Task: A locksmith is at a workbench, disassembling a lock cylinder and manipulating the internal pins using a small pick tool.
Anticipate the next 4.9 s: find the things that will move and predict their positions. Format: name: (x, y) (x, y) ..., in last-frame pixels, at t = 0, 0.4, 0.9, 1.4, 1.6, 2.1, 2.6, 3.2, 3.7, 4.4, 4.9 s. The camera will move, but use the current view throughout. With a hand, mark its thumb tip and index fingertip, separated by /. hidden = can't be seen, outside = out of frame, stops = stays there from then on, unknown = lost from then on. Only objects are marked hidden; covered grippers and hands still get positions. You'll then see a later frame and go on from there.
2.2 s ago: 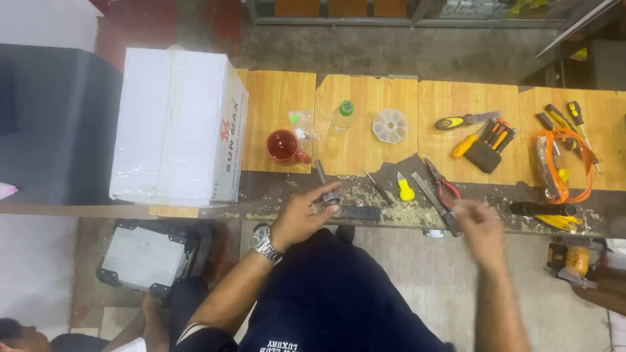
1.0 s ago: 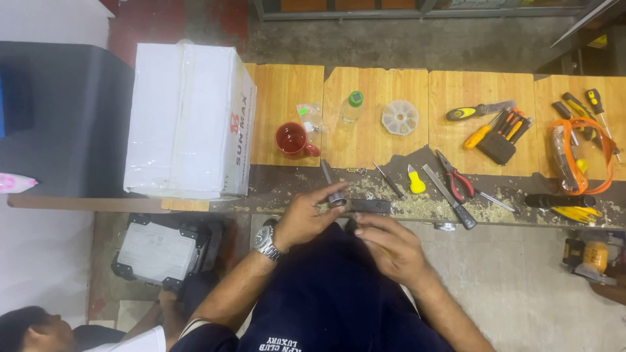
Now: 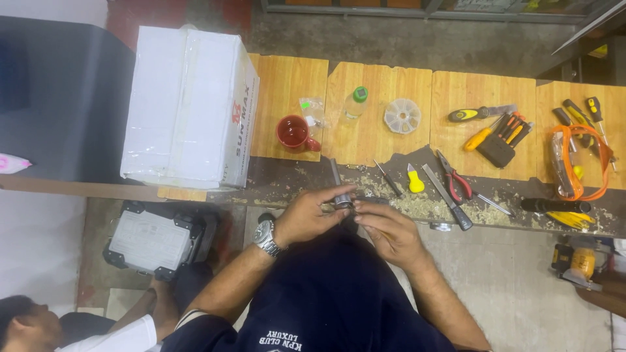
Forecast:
small copper-brown pick tool: (377, 228) (374, 226) (372, 224) (372, 222) (372, 223) (371, 228) hidden hidden (372, 237) stops
left hand: (347, 213)/(355, 184) (348, 214)/(358, 184) (348, 212)/(359, 184) (349, 211)/(360, 182) (349, 211)/(360, 183) (347, 216)/(357, 189) (346, 225)/(358, 198) (346, 220)/(358, 193) stops

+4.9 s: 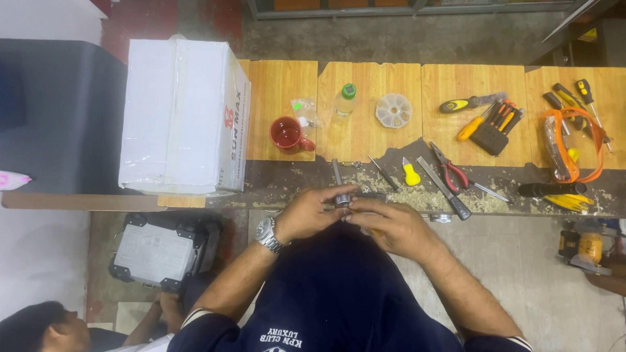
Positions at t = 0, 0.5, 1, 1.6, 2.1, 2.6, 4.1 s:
metal lock cylinder with follower rod: (341, 198) (342, 196) (336, 190) (338, 184) (328, 186) (320, 188) (310, 199)
small copper-brown pick tool: (368, 230) (347, 214) (425, 192) (482, 176) hidden hidden (472, 173)
left hand: (348, 211)/(358, 184) (349, 209)/(356, 182) (344, 205)/(350, 177) (345, 199)/(350, 171) (336, 200)/(340, 172) (329, 200)/(332, 176) (320, 212)/(321, 187)
right hand: (365, 223)/(349, 221) (363, 214)/(352, 212) (427, 191)/(422, 183) (476, 179)/(477, 174) (473, 180)/(477, 166) (436, 169)/(439, 165) (375, 175)/(378, 169)

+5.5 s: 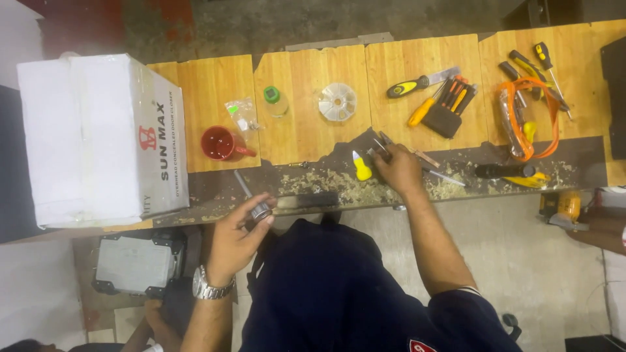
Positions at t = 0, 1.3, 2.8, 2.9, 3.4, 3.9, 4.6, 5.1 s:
metal lock cylinder with follower rod: (258, 209) (237, 245) (205, 211) (209, 210) (238, 208) (235, 195) (234, 190) (231, 195)
thin black-handled pick: (380, 146) hidden (259, 155) (261, 159) (257, 192) (249, 195) (211, 211) (208, 219)
round clear plastic pin container: (337, 102) (349, 96) (348, 104) stops
left hand: (270, 220)/(266, 194) (253, 248)/(239, 227) (217, 221)/(214, 196) (222, 220)/(219, 194) (251, 221)/(251, 196) (248, 207)/(248, 188) (242, 196)/(248, 198) (237, 197)/(247, 200)
right hand: (373, 159)/(378, 155) (336, 114)/(358, 76) (279, 158)/(291, 154) (281, 163)/(288, 159) (280, 188)/(283, 190) (274, 188)/(276, 190) (256, 186)/(255, 187) (251, 196)/(252, 187)

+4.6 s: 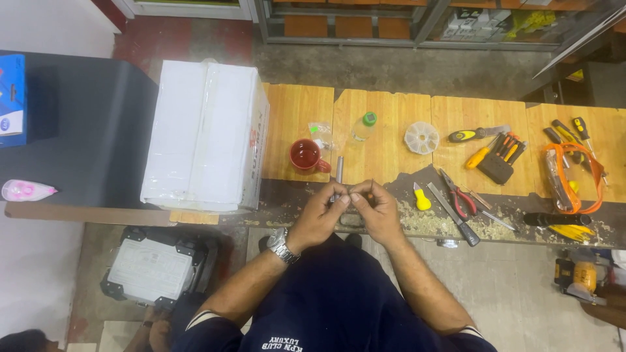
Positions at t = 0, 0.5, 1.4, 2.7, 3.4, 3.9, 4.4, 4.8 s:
metal lock cylinder with follower rod: (337, 191) (335, 194) (325, 193) (279, 223) (220, 255) (192, 339) outside outside
thin black-handled pick: (354, 195) (350, 200) (344, 202) (310, 209) (252, 232) (241, 288) outside outside
left hand: (346, 196)/(348, 199) (343, 196)/(347, 201) (330, 195)/(335, 201) (287, 225)/(298, 223) (227, 258)/(244, 253) (196, 349)/(217, 333) outside outside
right hand: (353, 192)/(350, 192) (348, 199)/(347, 192) (351, 204)/(345, 206) (316, 207)/(315, 209) (258, 235)/(259, 234) (243, 293)/(249, 287) outside outside

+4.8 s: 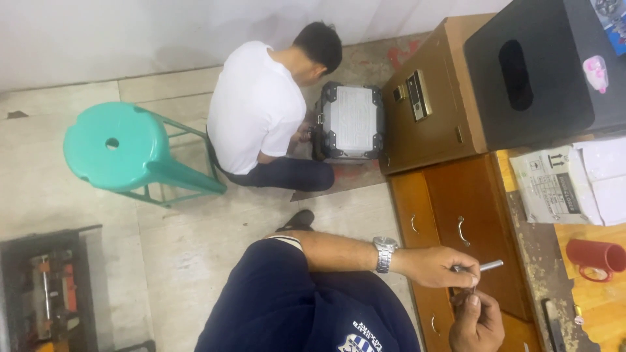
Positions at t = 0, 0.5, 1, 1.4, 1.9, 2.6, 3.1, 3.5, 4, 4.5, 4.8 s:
metal lock cylinder with follower rod: (468, 269) (464, 258) (467, 268) (469, 276) (499, 326) outside outside (509, 321) (477, 279) (479, 292) (482, 298)
thin black-handled pick: (472, 290) (467, 283) (467, 292) (465, 300) (484, 339) outside outside (500, 333) (475, 298) (480, 312) (484, 318)
left hand: (474, 282)/(469, 291) (470, 272)/(463, 281) (472, 282)/(466, 290) (473, 289)/(465, 297) (504, 339)/(492, 344) outside outside (516, 335)/(506, 340) (484, 289)/(474, 298) (486, 303)/(481, 311) (490, 310)/(485, 319)
right hand: (475, 297)/(465, 295) (469, 289)/(458, 285) (469, 298)/(460, 293) (466, 305)/(456, 301) (488, 348)/(478, 341) outside outside (502, 341)/(492, 333) (476, 304)/(467, 302) (482, 319)/(476, 313) (486, 326)/(478, 321)

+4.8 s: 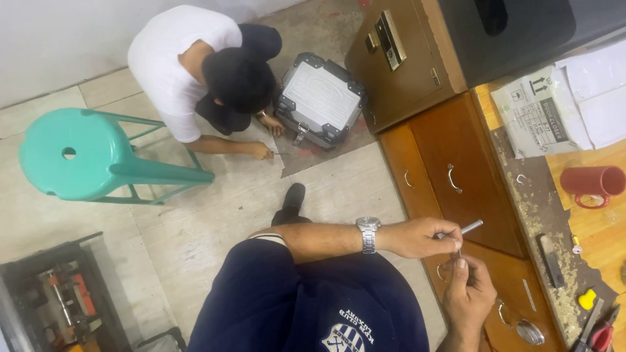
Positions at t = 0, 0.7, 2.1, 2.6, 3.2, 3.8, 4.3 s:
left hand: (459, 245)/(455, 254) (454, 241)/(447, 249) (453, 252)/(445, 261) (451, 254)/(444, 262) (449, 252)/(442, 260) (451, 250)/(445, 258) (455, 252)/(449, 260)

